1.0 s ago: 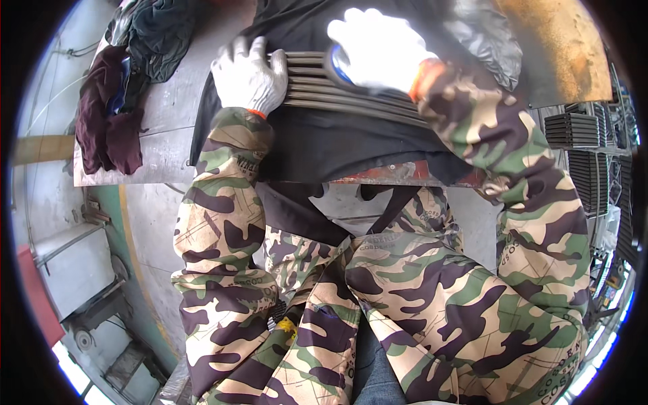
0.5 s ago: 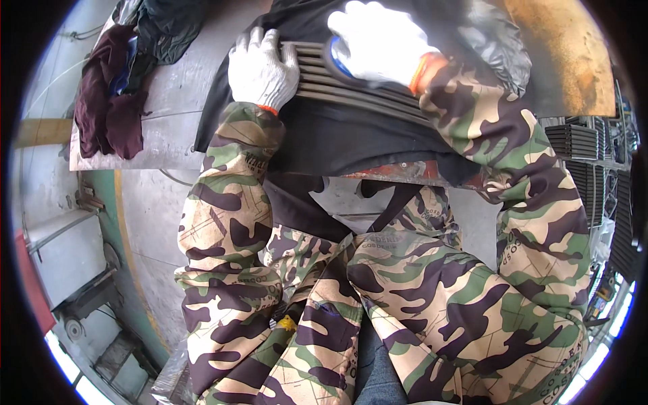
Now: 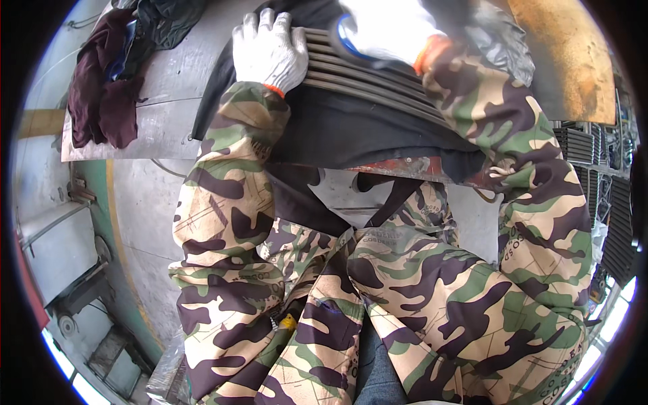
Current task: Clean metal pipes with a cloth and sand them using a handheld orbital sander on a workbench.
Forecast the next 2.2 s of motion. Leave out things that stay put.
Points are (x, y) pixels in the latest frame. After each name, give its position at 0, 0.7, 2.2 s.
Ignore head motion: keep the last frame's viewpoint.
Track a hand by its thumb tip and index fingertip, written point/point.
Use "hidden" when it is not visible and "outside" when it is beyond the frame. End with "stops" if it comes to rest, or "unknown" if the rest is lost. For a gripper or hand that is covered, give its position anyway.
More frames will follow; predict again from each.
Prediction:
blue handheld orbital sander: (354, 39) (347, 55) (358, 49)
right hand: (350, 21)/(358, 14) (345, 34)/(354, 26) (365, 28)/(371, 20)

